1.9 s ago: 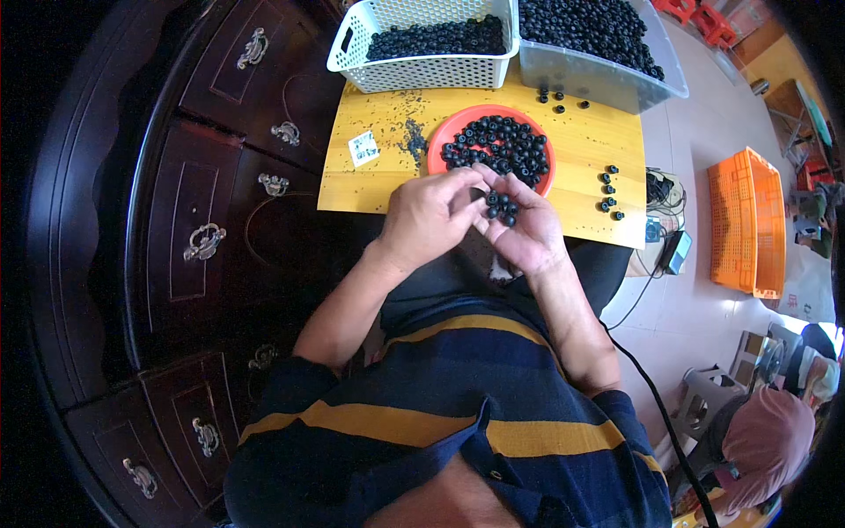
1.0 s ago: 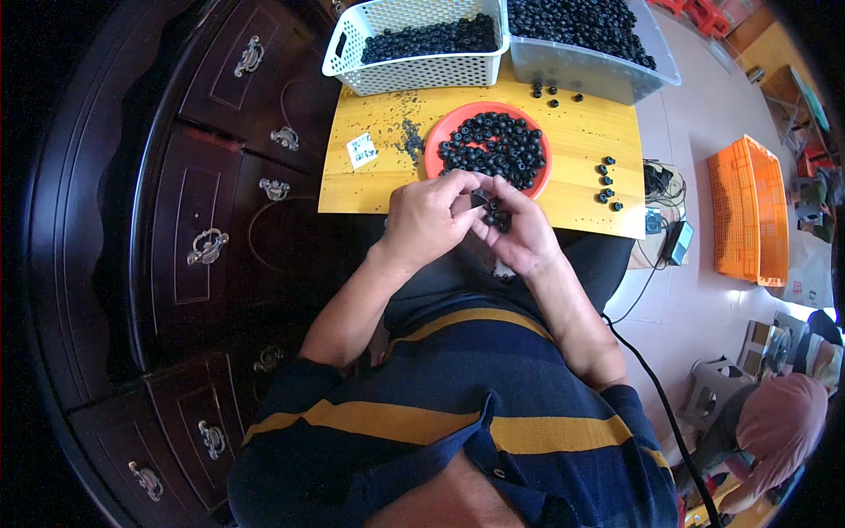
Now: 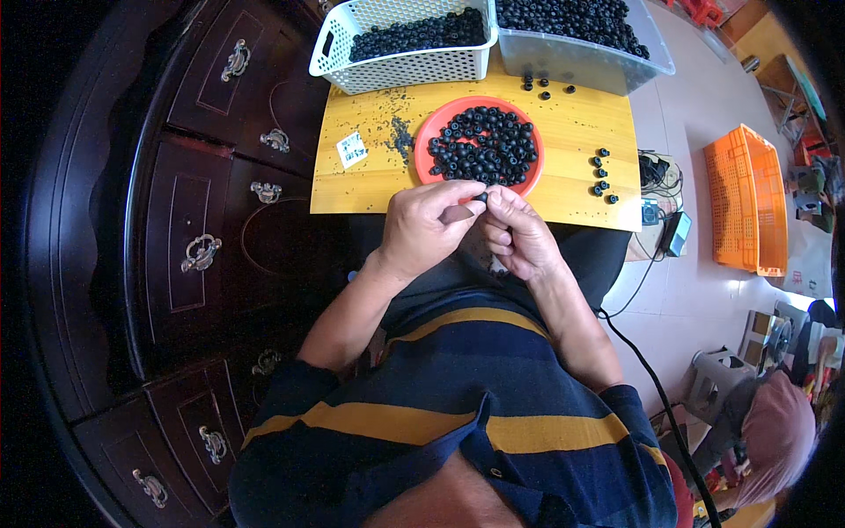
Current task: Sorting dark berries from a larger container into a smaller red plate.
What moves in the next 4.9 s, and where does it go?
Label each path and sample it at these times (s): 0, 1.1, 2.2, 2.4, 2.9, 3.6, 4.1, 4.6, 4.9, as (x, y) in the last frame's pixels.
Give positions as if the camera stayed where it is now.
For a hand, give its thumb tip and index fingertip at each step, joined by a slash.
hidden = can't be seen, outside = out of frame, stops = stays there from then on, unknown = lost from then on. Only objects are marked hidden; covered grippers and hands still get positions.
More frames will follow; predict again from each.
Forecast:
small knife with blue handle: (456, 214) (438, 217) (427, 209) (427, 209) (428, 210) (444, 206) (453, 204) (457, 210) (457, 213)
dark round berry: (482, 197) (488, 209) (484, 216) (485, 212) (482, 213) (497, 208) (507, 205) hidden hidden
left hand: (478, 208)/(476, 190) (482, 203)/(487, 203) (497, 229)/(464, 203) (497, 226)/(463, 205) (497, 225)/(461, 206) (481, 207)/(468, 206) (482, 209)/(475, 210) (481, 215)/(468, 216) (479, 219)/(470, 218)
right hand: (495, 195)/(492, 204) (504, 196)/(495, 211) (497, 197)/(473, 203) (498, 196)/(475, 203) (498, 195)/(495, 212) (500, 197)/(497, 213) (523, 193)/(511, 208) (573, 193)/(584, 203) (585, 179)/(598, 191)

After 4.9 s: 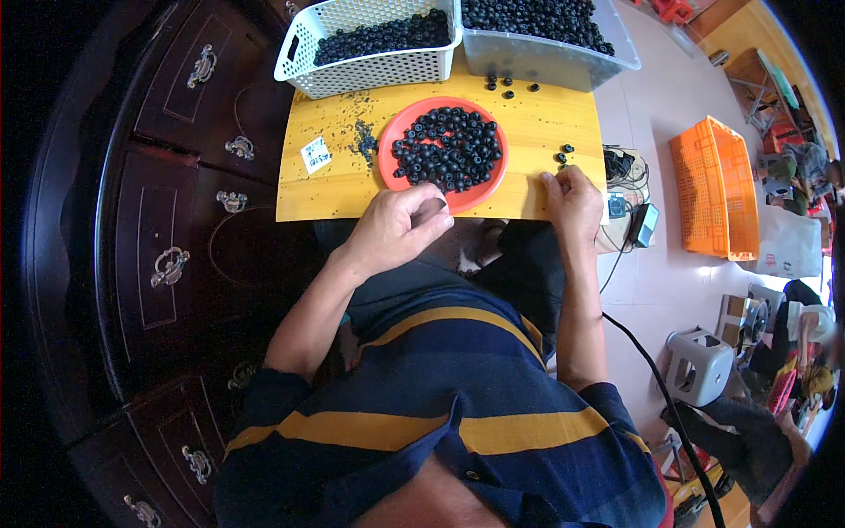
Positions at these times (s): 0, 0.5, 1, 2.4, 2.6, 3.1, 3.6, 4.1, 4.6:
small knife with blue handle: (422, 214) (442, 223) (424, 237) (411, 213) (422, 213) (409, 222) stops
handful of dark berries: hidden (536, 209) (487, 221) hidden hidden hidden hidden hidden hidden
left hand: (445, 219)/(436, 219) (469, 231)/(463, 225) (475, 240)/(472, 219) (448, 224)/(446, 210) (455, 226)/(439, 210) (477, 234)/(443, 210) (477, 234)/(441, 211) stops
right hand: (550, 174)/(564, 186) (563, 177)/(536, 165) (505, 184)/(467, 173) (482, 208)/(469, 218) (487, 205)/(472, 214) (482, 205)/(478, 218) (479, 204)/(468, 212) stops

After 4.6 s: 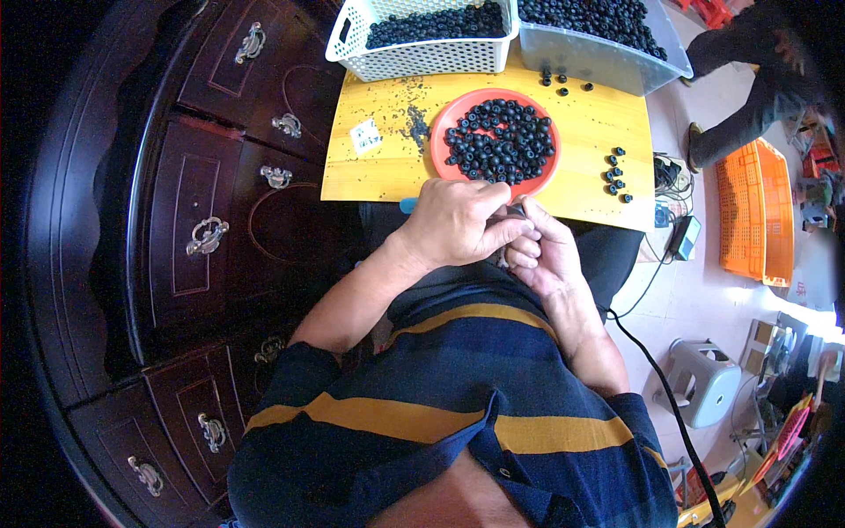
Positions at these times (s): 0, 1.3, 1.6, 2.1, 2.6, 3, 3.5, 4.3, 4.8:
small knife with blue handle: (459, 209) hidden (502, 220) (479, 221) (489, 224) (496, 224) (483, 226) (485, 219) (490, 203)
handful of dark berries: hidden hidden hidden hidden hidden (638, 196) (545, 224) hidden hidden
dark round berry: (516, 210) (536, 187) (570, 194) (603, 183) (624, 176) stops
left hand: (526, 228)/(494, 208) (531, 199)/(544, 186) (530, 198)/(542, 183) (504, 210)/(504, 199) (510, 217)/(510, 209) (520, 220)/(522, 208) (525, 227)/(537, 202) (512, 227)/(513, 217) (516, 211)/(503, 196)
right hand: (536, 197)/(517, 205) (549, 182)/(542, 204) (590, 191)/(578, 198) (635, 170)/(638, 182) (632, 169)/(638, 176) (669, 174)/(649, 160) (569, 183)/(520, 168) (529, 210)/(520, 223) (546, 194)/(528, 209)

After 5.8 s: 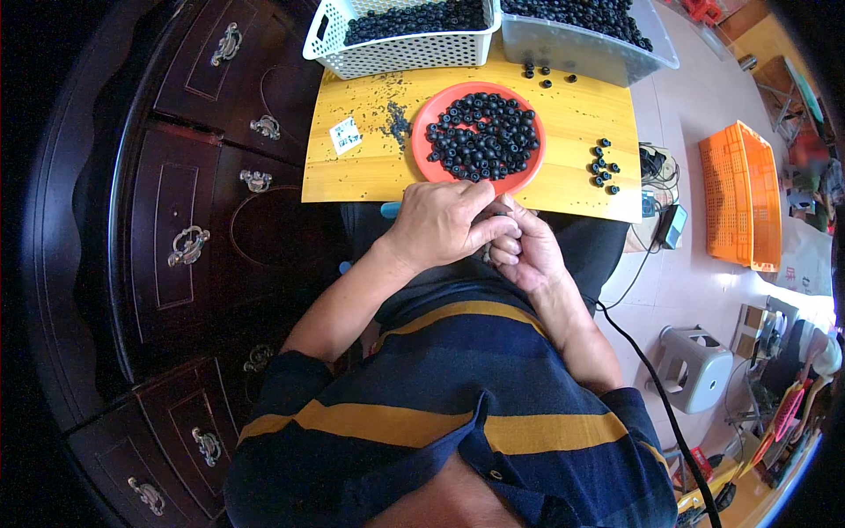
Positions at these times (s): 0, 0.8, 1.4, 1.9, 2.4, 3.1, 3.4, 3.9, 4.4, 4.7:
small knife with blue handle: (442, 211) (441, 210) (466, 206) (482, 207) (470, 205) (471, 217) (481, 214) (462, 230) (471, 213) (468, 212)
handful of dark berries: hidden hidden hidden hidden hidden hidden (617, 202) (521, 236) hidden hidden
dark round berry: (502, 211) (500, 212) (506, 206) hidden hidden (625, 178) stops
left hand: (511, 227)/(482, 206) (509, 223)/(479, 206) (507, 217)/(478, 206) (514, 208)/(497, 203) (495, 211)/(475, 209) (498, 219)/(481, 214) (506, 221)/(494, 212) (510, 230)/(521, 204) (500, 215)/(506, 203) (499, 215)/(504, 206)
right hand: (513, 197)/(501, 205) (512, 196)/(501, 204) (520, 193)/(511, 206) (516, 196)/(507, 207) (619, 171)/(615, 181) (647, 165)/(643, 178) (650, 177)/(624, 157) (546, 181)/(490, 178) (525, 196)/(504, 206) (521, 202)/(507, 213)

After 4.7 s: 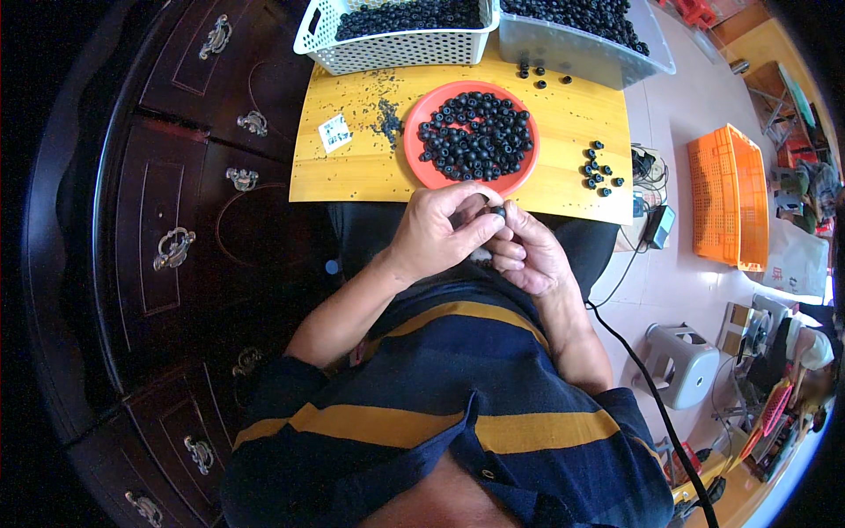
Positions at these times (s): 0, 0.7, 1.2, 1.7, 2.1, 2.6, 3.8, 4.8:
small knife with blue handle: (462, 214) (442, 215) (441, 215) (445, 212) (458, 216) (448, 205) (459, 211) (463, 235)
left hand: (493, 217)/(499, 208) (499, 218)/(475, 203) (500, 226)/(471, 207) (506, 223)/(474, 213) (500, 222)/(480, 206) (492, 212)/(497, 197) (486, 216)/(479, 206) (490, 242)/(482, 231)
right hand: (515, 204)/(500, 215) (515, 205)/(503, 208) (505, 203)/(502, 215) (514, 197)/(511, 212) (513, 197)/(506, 207) (504, 196)/(503, 212) (621, 177)/(626, 181) (585, 155)/(623, 148)

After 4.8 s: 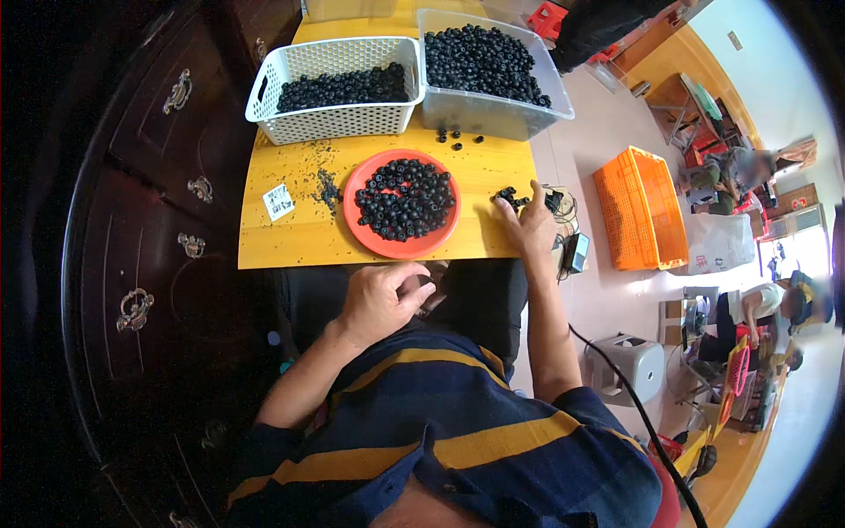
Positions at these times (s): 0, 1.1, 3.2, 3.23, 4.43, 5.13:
small knife with blue handle: (407, 285) (403, 286) (396, 270) (396, 270) (375, 271) (379, 259)
left hand: (431, 288)/(423, 280) (428, 287)/(421, 277) (423, 272)/(418, 261) (422, 271)/(418, 260) (411, 266)/(415, 258) (415, 258)/(417, 260)
right hand: (500, 203)/(532, 191) (516, 214)/(523, 219) (450, 240)/(441, 253) (448, 243)/(440, 258) (430, 249)/(420, 279) (427, 240)/(408, 262)

